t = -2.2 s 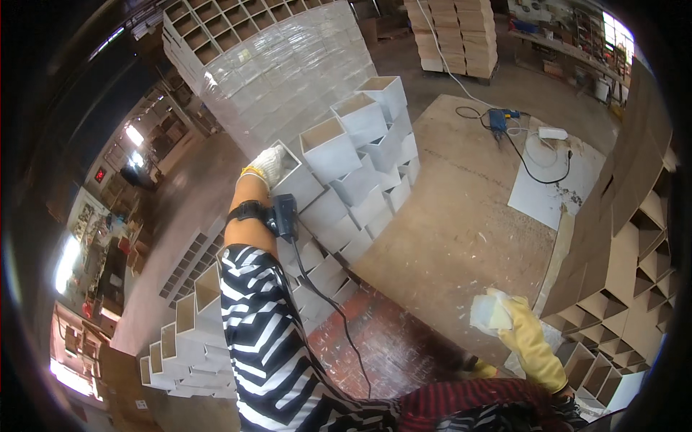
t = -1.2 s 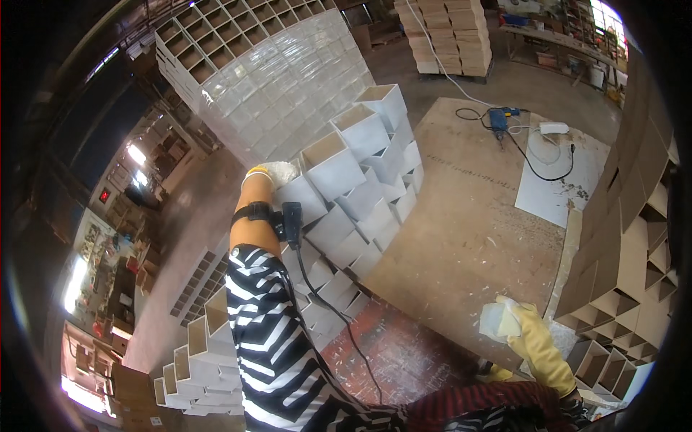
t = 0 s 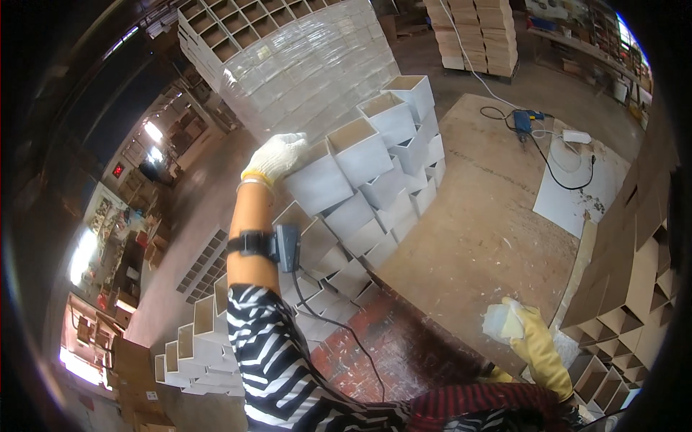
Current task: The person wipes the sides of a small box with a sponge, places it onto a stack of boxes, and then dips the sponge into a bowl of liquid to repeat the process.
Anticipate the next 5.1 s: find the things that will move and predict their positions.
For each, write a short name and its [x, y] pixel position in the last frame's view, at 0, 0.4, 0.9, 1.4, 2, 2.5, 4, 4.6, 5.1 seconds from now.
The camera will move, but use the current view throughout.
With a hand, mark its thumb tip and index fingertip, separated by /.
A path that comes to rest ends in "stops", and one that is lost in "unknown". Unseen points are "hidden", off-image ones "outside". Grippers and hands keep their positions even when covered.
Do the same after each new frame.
pale yellow sponge: [503, 323] [501, 324] [504, 329] [512, 335] [518, 337] [515, 336] stops
left hand: [304, 142]/[304, 144] [277, 165]/[269, 148] [304, 163]/[293, 142] [375, 141]/[364, 117] [390, 114]/[384, 104] [395, 94]/[382, 99] [359, 108]/[347, 129] [355, 104]/[364, 129] [354, 99]/[360, 120]
right hand: [512, 339]/[508, 302] [510, 341]/[507, 304] [513, 349]/[512, 309] [516, 355]/[521, 316] [522, 356]/[527, 319] [518, 355]/[523, 318] [510, 351]/[520, 310] stops

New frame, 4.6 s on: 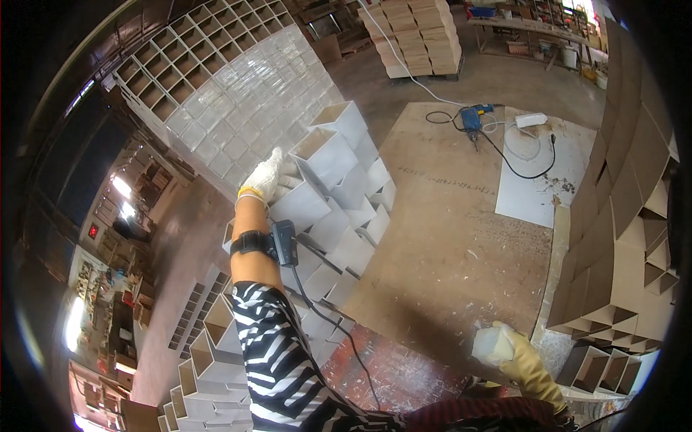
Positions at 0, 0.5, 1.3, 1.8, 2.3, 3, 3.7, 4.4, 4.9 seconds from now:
pale yellow sponge: [492, 346] [489, 348] [486, 348] [482, 350] [478, 347] [485, 351] [488, 360] [558, 396] hidden
left hand: [279, 151]/[295, 173] [274, 148]/[288, 165] [243, 203]/[236, 193] [222, 197]/[212, 196] [230, 210]/[218, 207] [270, 233]/[255, 202] [256, 253]/[234, 229] [463, 377]/[468, 353] [577, 363]/[575, 355]
right hand: [494, 363]/[497, 323] [495, 362]/[495, 326] [491, 363]/[491, 325] [486, 364]/[485, 326] [479, 363]/[481, 325] [484, 364]/[488, 328] [487, 374]/[494, 337] [547, 416]/[574, 369] unknown

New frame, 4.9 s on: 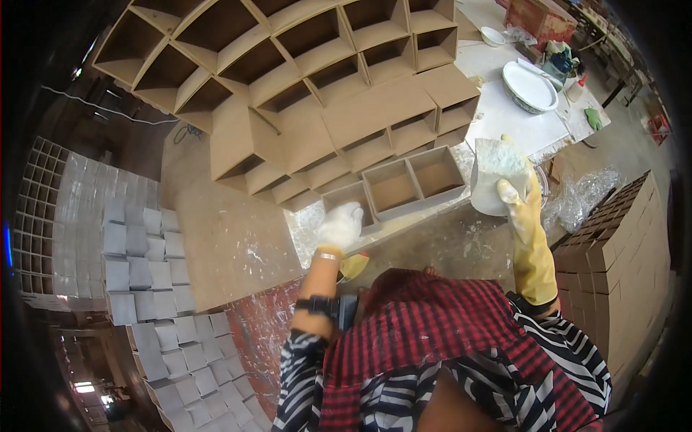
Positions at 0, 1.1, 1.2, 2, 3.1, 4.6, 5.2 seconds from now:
pale yellow sponge: [497, 173] [290, 285] [286, 288] [240, 324] [297, 325] [238, 329] [252, 284]
small white open box: [349, 210] [288, 251] [284, 253] [296, 303] [270, 287] [239, 282] [262, 289]
left hand: [356, 210]/[355, 205] [280, 258]/[295, 240] [277, 260]/[293, 241] [262, 284]/[269, 267] [261, 285]/[261, 267] [255, 281]/[243, 275] [280, 277]/[271, 264]
right hand: [495, 181]/[501, 141] [308, 277]/[262, 260] [305, 281]/[258, 274] [254, 322]/[219, 320] [307, 315]/[273, 325] [246, 321]/[234, 322] [264, 283]/[243, 287]

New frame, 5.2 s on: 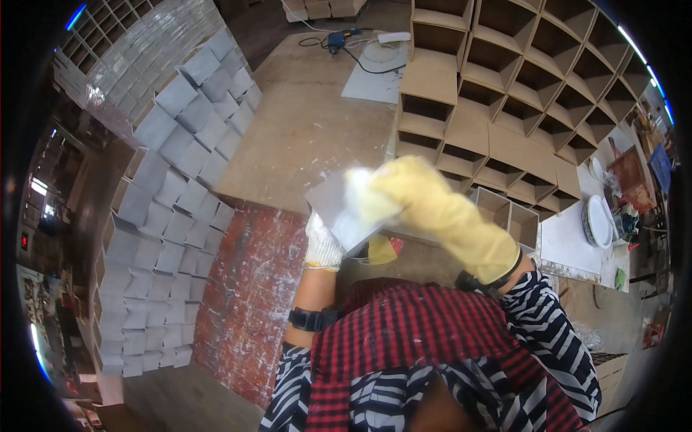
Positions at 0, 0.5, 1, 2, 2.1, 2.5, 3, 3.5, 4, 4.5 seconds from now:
pale yellow sponge: [370, 197] [381, 144] [352, 163] [395, 180] [397, 174] [401, 186] [334, 241] [338, 218] [346, 190] [379, 249]
small white open box: [342, 211] [368, 220] [373, 227] [342, 213] [341, 209] [307, 205] [330, 197] [366, 233] [374, 229] [343, 211]
left hand: [368, 213]/[360, 197] [340, 201]/[355, 194] [354, 211]/[360, 200] [325, 213]/[328, 197] [310, 204]/[326, 190] [324, 208]/[317, 189] [337, 202]/[348, 188] [360, 205]/[364, 194] [352, 204]/[358, 196] [332, 207]/[340, 193]
right hand: [379, 204]/[361, 192] [383, 160]/[380, 141] [359, 164]/[342, 150] [399, 204]/[379, 172] [403, 190]/[382, 149] [411, 194]/[393, 158] [347, 221]/[322, 214] [358, 210]/[338, 209] [361, 191]/[335, 180] [392, 235]/[354, 225]

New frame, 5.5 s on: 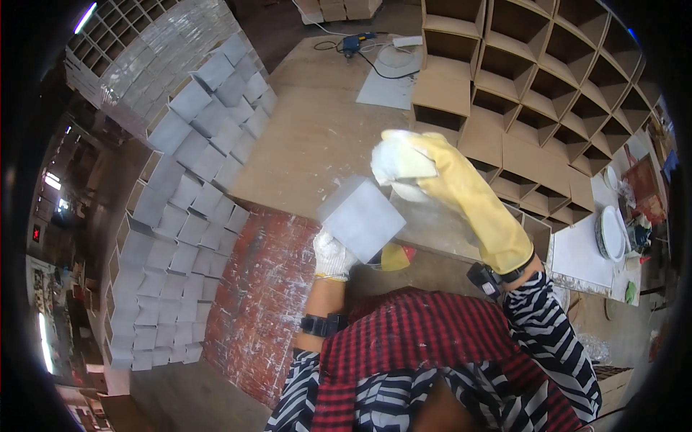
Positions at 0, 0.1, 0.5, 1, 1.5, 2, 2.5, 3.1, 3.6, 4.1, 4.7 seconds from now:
pale yellow sponge: [400, 162] [399, 171] [406, 181] [372, 163] [355, 225] [348, 191] [354, 284] [356, 204] [357, 211] [323, 251] [357, 191]
small white open box: [361, 219] [356, 221] [341, 216] hidden hidden hidden [349, 225] [348, 232] [336, 232] [318, 240] [276, 250]
right hand: [410, 182]/[386, 139] [413, 186]/[389, 145] [418, 196]/[399, 159] [381, 183]/[361, 163] [368, 219]/[342, 206] [360, 198]/[329, 183] [367, 266]/[329, 267] [367, 211]/[336, 195] [374, 220]/[346, 207] [336, 251]/[306, 241] [368, 202]/[348, 173]

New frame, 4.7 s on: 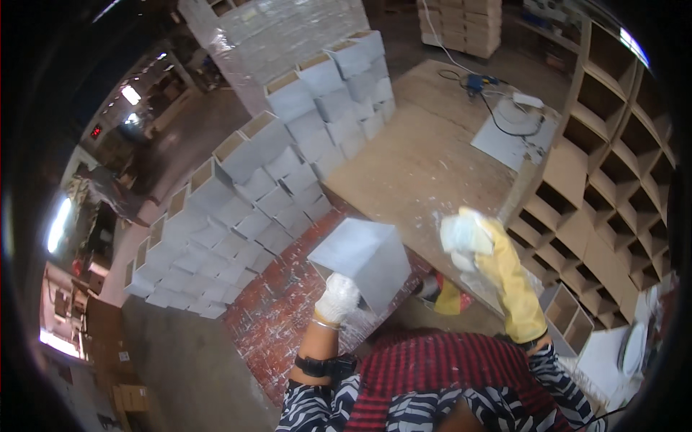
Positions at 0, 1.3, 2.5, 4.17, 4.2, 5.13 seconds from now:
pale yellow sponge: [465, 237] [398, 211] [425, 217] [598, 378] [597, 375] [538, 344]
small white open box: [362, 260] [352, 190] [236, 117] [476, 254] stops
small white open box: [560, 308] [560, 308] [560, 308] [535, 298] [527, 290] [520, 293]
left hand: [361, 278]/[365, 259] [354, 254]/[362, 228] [238, 97]/[237, 105] [538, 296]/[534, 297] [528, 296]/[525, 295] [511, 298]/[517, 289]
right hand: [470, 249]/[465, 217] [410, 209]/[377, 189] [436, 231]/[422, 194] [593, 376]/[610, 360] [594, 376]/[611, 360] [547, 339]/[552, 322]

